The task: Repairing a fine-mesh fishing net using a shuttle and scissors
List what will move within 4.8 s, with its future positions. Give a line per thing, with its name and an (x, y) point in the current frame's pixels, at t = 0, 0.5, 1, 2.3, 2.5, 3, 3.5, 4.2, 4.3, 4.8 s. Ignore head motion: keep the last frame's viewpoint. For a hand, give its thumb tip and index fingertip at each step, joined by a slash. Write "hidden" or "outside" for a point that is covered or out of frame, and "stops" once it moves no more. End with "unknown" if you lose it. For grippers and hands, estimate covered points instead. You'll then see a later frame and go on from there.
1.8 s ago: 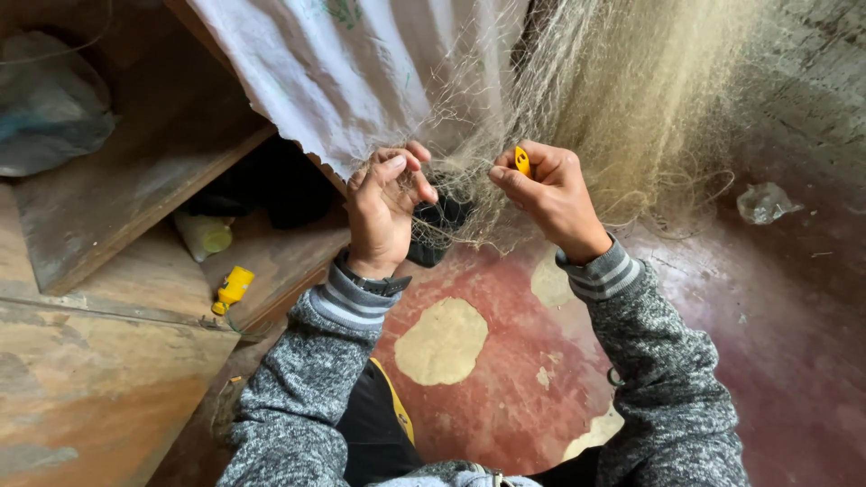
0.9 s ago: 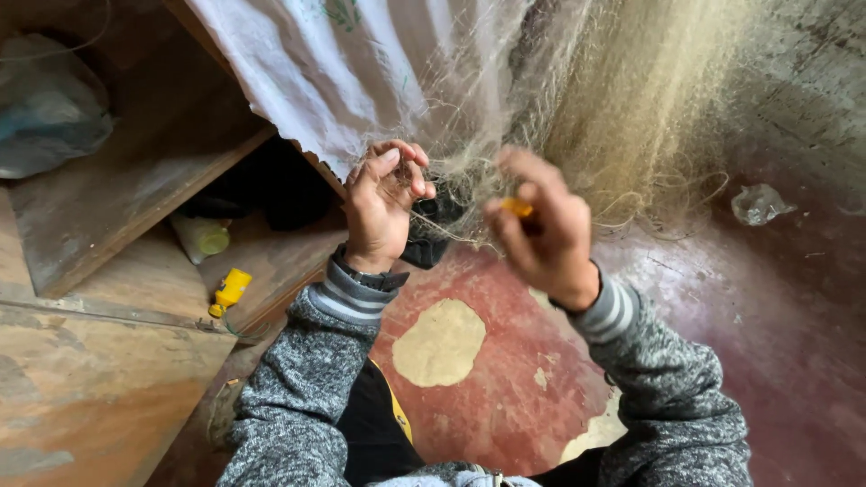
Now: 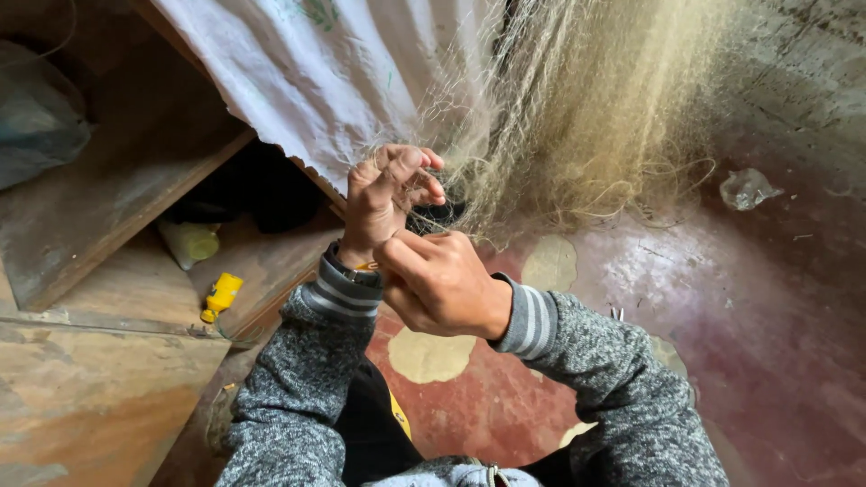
yellow netting shuttle: (369, 266) (449, 178) (447, 140) (567, 178) (540, 137) (482, 165) (472, 210) (570, 128) (581, 121) (599, 100)
pale fine-mesh fishing net: (582, 108) (594, 102) (601, 100) (586, 87) (586, 82) (589, 97) (581, 99) (593, 81) (594, 77) (581, 72)
left hand: (415, 151)/(425, 162) (410, 151)/(416, 154) (417, 150)/(423, 154) (433, 144)/(437, 149) (419, 142)/(425, 148) (409, 140)/(416, 151) (394, 141)/(404, 149) (413, 144)/(419, 151) (414, 143)/(421, 150) (407, 147)/(424, 154)
right hand: (388, 275)/(390, 274) (469, 176)/(452, 173) (464, 136)/(450, 133) (557, 168)/(564, 169) (549, 133)/(544, 140) (467, 172)/(461, 159) (475, 211)/(458, 206) (540, 144)/(527, 143) (548, 133)/(536, 133) (594, 106)/(554, 102)

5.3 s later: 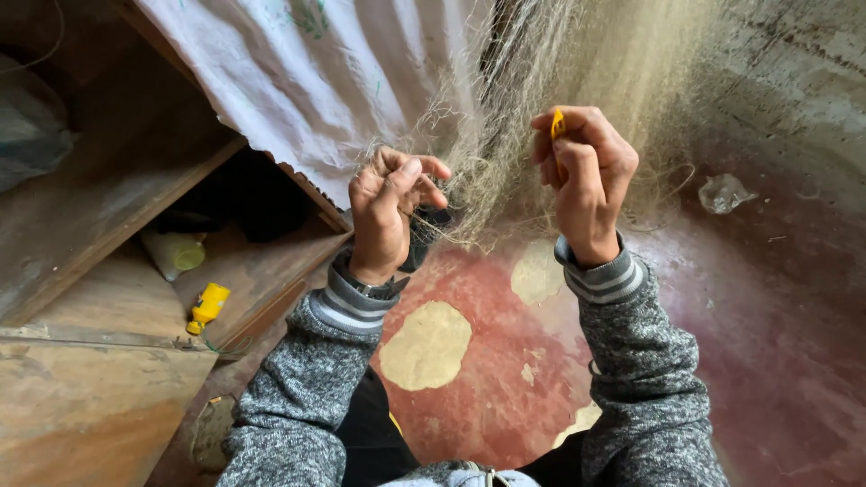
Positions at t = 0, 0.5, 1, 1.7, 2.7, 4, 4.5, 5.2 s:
yellow netting shuttle: (558, 133) (504, 161) (513, 153) (513, 153) (603, 392) (637, 482) stops
black-handled scissors: hidden hidden hidden (588, 322) (588, 322) (632, 346) (522, 233) (524, 219)
pale fine-mesh fishing net: (571, 84) (580, 95) (580, 98) (584, 84) (562, 79) (557, 90) (551, 101) (549, 100)
left hand: (413, 160)/(416, 177) (440, 182)/(428, 197) (427, 164)/(412, 190) (442, 163)/(453, 160) (401, 169)/(413, 169) (393, 176)/(407, 178) (392, 178)/(407, 180) (404, 177)/(416, 180)
right hand: (560, 140)/(534, 128) (501, 148)/(483, 156) (512, 148)/(501, 158) (516, 154)/(505, 159) (576, 356)/(558, 393) (629, 351)/(633, 351) (520, 257)/(538, 222) (523, 235)/(530, 211)

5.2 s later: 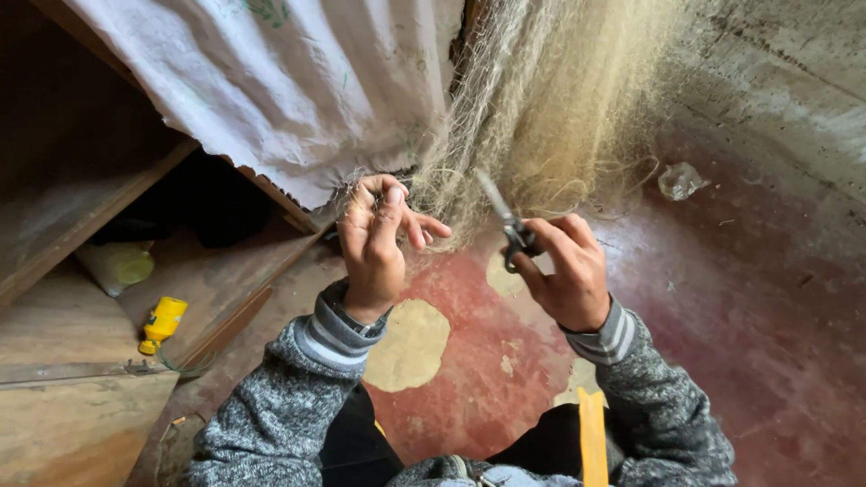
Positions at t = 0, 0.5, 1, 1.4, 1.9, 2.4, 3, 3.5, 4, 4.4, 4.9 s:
black-handled scissors: (513, 227) (536, 331) (546, 337) stops
pale fine-mesh fishing net: (544, 108) (554, 118) (571, 122) (576, 116) (579, 121) (590, 111) (585, 107) (574, 114) (580, 118) (573, 116) (570, 119)
left hand: (389, 192)/(402, 194) (414, 192)/(422, 195) (480, 202)/(488, 203) (481, 207)/(489, 213) (509, 206)/(518, 205) (548, 218)/(570, 197) (503, 181)/(497, 186) (479, 169)/(474, 161) (505, 181)/(506, 177) (481, 164)/(483, 162) (459, 171)/(458, 148)
right hand: (513, 245)/(521, 221) (544, 343)/(539, 330) (534, 365)/(482, 327) (631, 249)/(571, 190) (684, 252)/(661, 221) (634, 219)/(617, 209) (608, 214)/(598, 211) (570, 218)/(559, 214) (581, 219)/(570, 214) (571, 222)/(560, 215) (572, 219)/(561, 213)

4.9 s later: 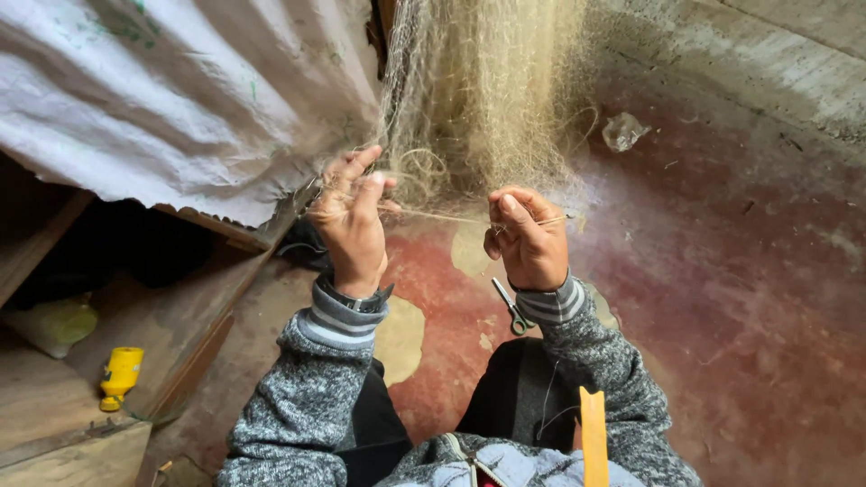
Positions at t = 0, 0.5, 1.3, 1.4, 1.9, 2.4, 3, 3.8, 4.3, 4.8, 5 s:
black-handled scissors: (513, 310) (513, 310) (513, 310) (513, 310) (513, 310) (513, 310) (513, 310) (506, 299) (515, 314) (539, 305) (539, 290)
pale fine-mesh fishing net: (484, 100) (490, 95) (491, 101) (489, 102) (494, 111) (499, 104) (491, 86) (495, 100) (484, 98) (459, 93) (466, 97)
left hand: (380, 173)/(375, 149) (385, 179)/(390, 159) (276, 244)/(303, 237) (296, 247)/(316, 255) (462, 218)/(497, 218) (443, 192)/(463, 191) (424, 199)/(449, 222) (404, 193)/(423, 222) (395, 191)/(397, 195) (351, 190)/(350, 200) (359, 197)/(355, 208)
right hand: (507, 201)/(495, 196) (521, 205)/(510, 211) (528, 197)/(519, 204) (525, 198)/(515, 204) (530, 207)/(519, 213) (509, 205)/(497, 197) (504, 203)/(494, 174) (505, 313)/(514, 299) (529, 312)/(529, 312) (530, 311)/(538, 310) (543, 293)/(543, 299)

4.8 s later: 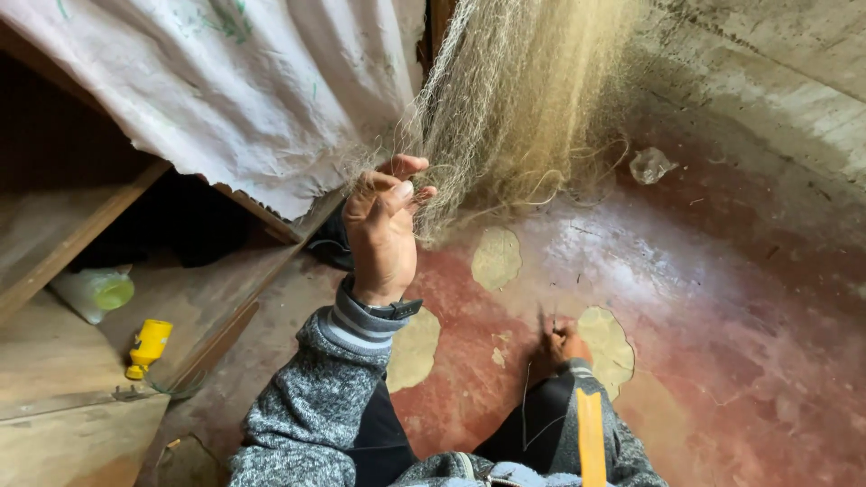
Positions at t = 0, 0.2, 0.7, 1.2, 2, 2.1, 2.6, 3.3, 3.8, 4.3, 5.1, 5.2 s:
black-handled scissors: (555, 329) (557, 313) (609, 257) (594, 245) (540, 230) (565, 212) (698, 112) (507, 205) (516, 201) (517, 200) (611, 179) (606, 216)
pale fine-mesh fishing net: (517, 106) (523, 110) (529, 120) (557, 125) (538, 115) (537, 120) (555, 112) (551, 91) (559, 90) (556, 87) (554, 100) (557, 103)
left hand: (407, 185)/(404, 193) (413, 191)/(408, 201) (447, 217)/(438, 226) (460, 225)/(456, 236) (443, 241)/(436, 237) (447, 241)/(432, 240) (461, 235)/(448, 245) (445, 221)/(446, 232) (449, 220)/(454, 233) (441, 220)/(446, 232) (437, 215)/(431, 224) (442, 215)/(433, 221)
right hand: (545, 334)/(552, 334) (561, 317)/(559, 323) (624, 279)/(589, 248) (587, 213)/(561, 212) (523, 224)/(519, 229) (529, 213)/(532, 211) (647, 161)/(653, 122) (527, 211)/(520, 185) (553, 191)/(538, 180) (552, 188)/(535, 179) (601, 214)/(610, 169) (608, 241)/(615, 226)

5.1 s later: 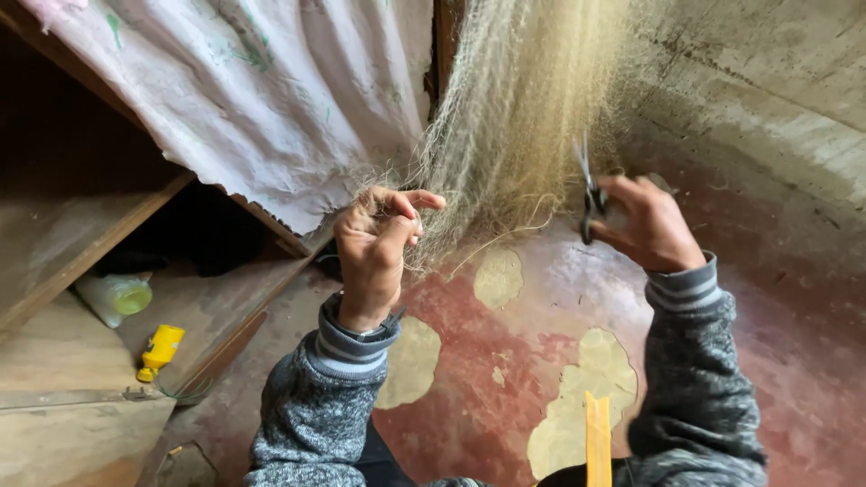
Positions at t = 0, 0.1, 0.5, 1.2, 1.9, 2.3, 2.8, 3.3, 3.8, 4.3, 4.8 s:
black-handled scissors: (591, 193) (596, 233) (558, 362) (543, 339) (543, 339) (543, 339) (543, 339) (543, 339) hidden hidden hidden
pale fine-mesh fishing net: (521, 115) (524, 118) (536, 125) (525, 104) (483, 81) (470, 94) (428, 71) (420, 83) (439, 90) (456, 88) (453, 61)
left hand: (417, 218)/(410, 225) (421, 218)/(412, 223) (426, 210)/(430, 221) (429, 205)/(446, 231) (407, 156)/(417, 155) (398, 141)/(400, 143) (346, 127)/(353, 137) (336, 135)/(342, 146) (363, 166)/(372, 172) (361, 185)/(370, 192) (350, 168)/(350, 179)
right hand: (585, 228)/(592, 186) (599, 258)/(605, 243) (565, 369)/(570, 359) (489, 175)/(469, 158) (474, 161)/(475, 154) (455, 166)/(465, 153) (420, 148)/(435, 132) (411, 149)/(436, 128) (409, 159)/(396, 145) (387, 164)/(387, 161) (382, 156)/(384, 166)

